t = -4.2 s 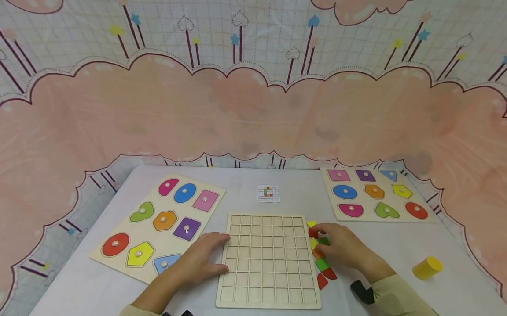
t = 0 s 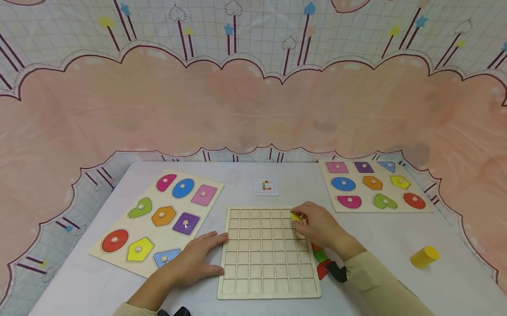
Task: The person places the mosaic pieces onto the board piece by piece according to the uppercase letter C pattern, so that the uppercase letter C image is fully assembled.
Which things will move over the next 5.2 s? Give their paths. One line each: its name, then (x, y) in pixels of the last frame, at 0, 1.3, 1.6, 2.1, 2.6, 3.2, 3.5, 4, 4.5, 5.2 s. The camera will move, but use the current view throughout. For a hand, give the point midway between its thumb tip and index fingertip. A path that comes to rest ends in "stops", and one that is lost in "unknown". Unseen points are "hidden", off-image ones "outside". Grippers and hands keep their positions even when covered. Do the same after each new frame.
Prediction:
yellow square mosaic tile: (296, 218) (288, 219) stops
right hand: (287, 218) (279, 219) (278, 219) (278, 220) (278, 221) (279, 221) (279, 222) (281, 222) (293, 220) (306, 227)

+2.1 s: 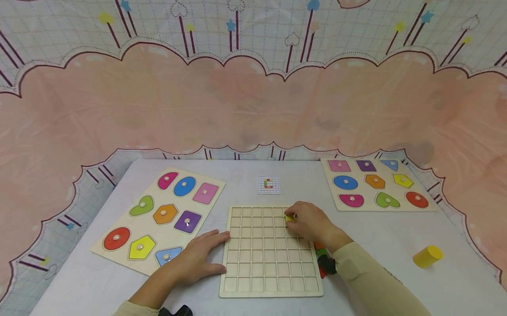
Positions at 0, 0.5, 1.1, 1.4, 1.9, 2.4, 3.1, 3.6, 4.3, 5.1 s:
right hand: (280, 219) (280, 220) (281, 220) (281, 221) (283, 220) (295, 218) (308, 225) stops

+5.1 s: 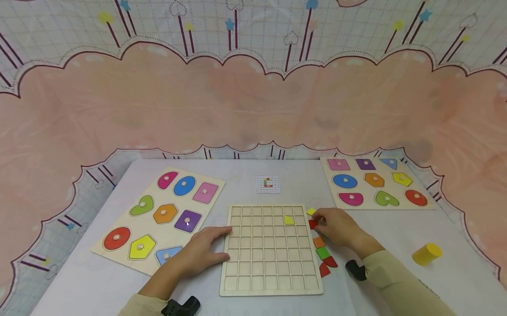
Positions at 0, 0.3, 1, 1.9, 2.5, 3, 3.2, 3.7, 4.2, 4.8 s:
red square mosaic tile: (313, 224) (313, 224) (305, 219) (285, 219) (283, 217) (281, 213) (282, 210) (275, 214) (271, 218) (268, 220)
right hand: (308, 225) (308, 224) (300, 219) (280, 217) (277, 217) (275, 213) (277, 210) (270, 214) (266, 217) (263, 219)

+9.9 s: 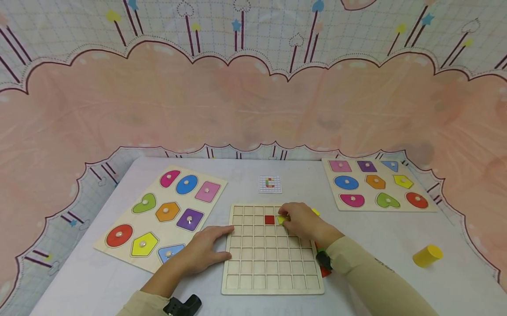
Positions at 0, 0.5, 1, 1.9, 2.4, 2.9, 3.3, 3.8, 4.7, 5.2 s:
right hand: (275, 218) (273, 220) (278, 214) (309, 219) (309, 214) (309, 216) (307, 215) (305, 216) (309, 220) (310, 218)

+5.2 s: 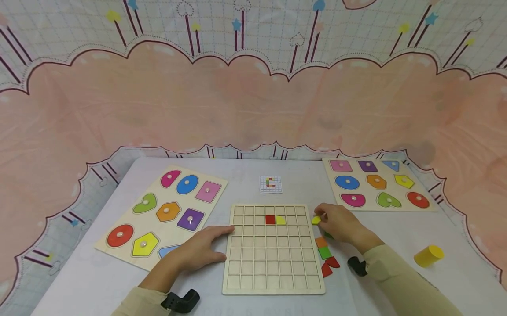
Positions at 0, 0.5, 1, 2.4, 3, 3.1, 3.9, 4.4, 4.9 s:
yellow quarter-circle mosaic tile: (316, 220) (310, 216) (289, 215) (262, 220) stops
right hand: (311, 218) (305, 214) (284, 213) (256, 219) (256, 219) (255, 219) (264, 216) (281, 217) (304, 220)

